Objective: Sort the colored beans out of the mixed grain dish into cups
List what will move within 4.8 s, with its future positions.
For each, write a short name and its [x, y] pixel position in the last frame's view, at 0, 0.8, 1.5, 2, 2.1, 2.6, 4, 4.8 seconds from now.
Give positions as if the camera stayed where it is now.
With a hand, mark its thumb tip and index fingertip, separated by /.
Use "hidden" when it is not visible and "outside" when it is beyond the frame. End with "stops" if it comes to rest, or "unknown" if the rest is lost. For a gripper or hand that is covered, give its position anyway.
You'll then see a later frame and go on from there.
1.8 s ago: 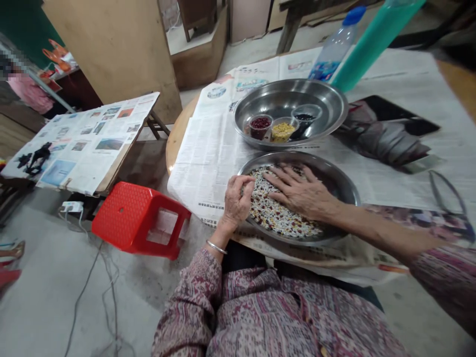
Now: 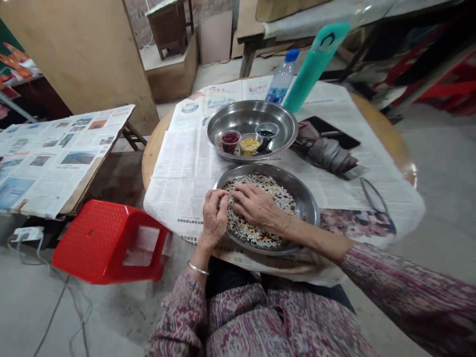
mixed grains and colored beans: [259, 209] [259, 211] [259, 211] [260, 205] [258, 209] [258, 209] [259, 209] [283, 203]
left hand: [224, 196]/[230, 197] [224, 197]/[229, 196] [225, 197]/[230, 197] [224, 196]/[230, 196] [224, 196]/[230, 196] [225, 195]/[230, 196] [223, 194]/[229, 195] [240, 201]/[242, 193]
right hand: [231, 204]/[231, 200] [231, 137]/[228, 141] [228, 134]/[226, 137] [241, 218]/[240, 223] [245, 208]/[241, 211] [245, 202]/[238, 205] [231, 196]/[229, 185] [284, 169]/[257, 181]

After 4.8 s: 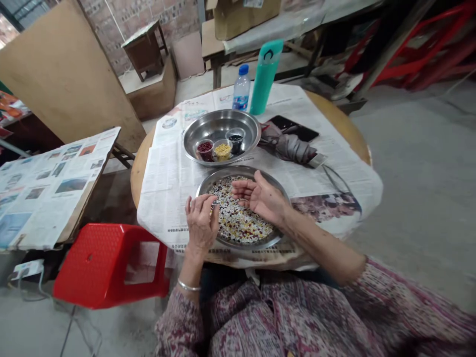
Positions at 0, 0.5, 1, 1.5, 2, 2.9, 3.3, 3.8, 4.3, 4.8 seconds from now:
mixed grains and colored beans: [239, 209] [239, 209] [239, 209] [250, 208] [253, 205] [255, 205] [256, 202] [254, 202] [250, 203] [249, 204]
left hand: [218, 205]/[220, 198] [274, 225]/[255, 196] [281, 232]/[258, 199] [239, 215]/[227, 195] [247, 194]/[248, 190] [243, 210]/[233, 188] [244, 212]/[253, 213] [245, 214]/[250, 212] [254, 206]/[262, 203] [266, 206]/[262, 185]
right hand: [254, 170]/[233, 184] [262, 172]/[230, 183] [270, 173]/[235, 177] [265, 199]/[259, 194] [274, 200]/[269, 188] [274, 201]/[268, 192] [274, 200]/[268, 192] [273, 201]/[268, 192] [273, 201]/[268, 193] [278, 197]/[269, 191]

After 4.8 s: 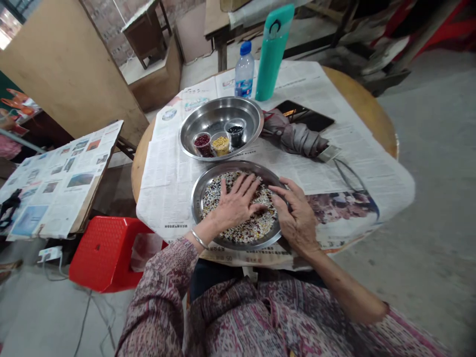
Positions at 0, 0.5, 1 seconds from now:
left hand: [263, 205]/[261, 182] [270, 233]/[267, 199] [252, 224]/[241, 191]

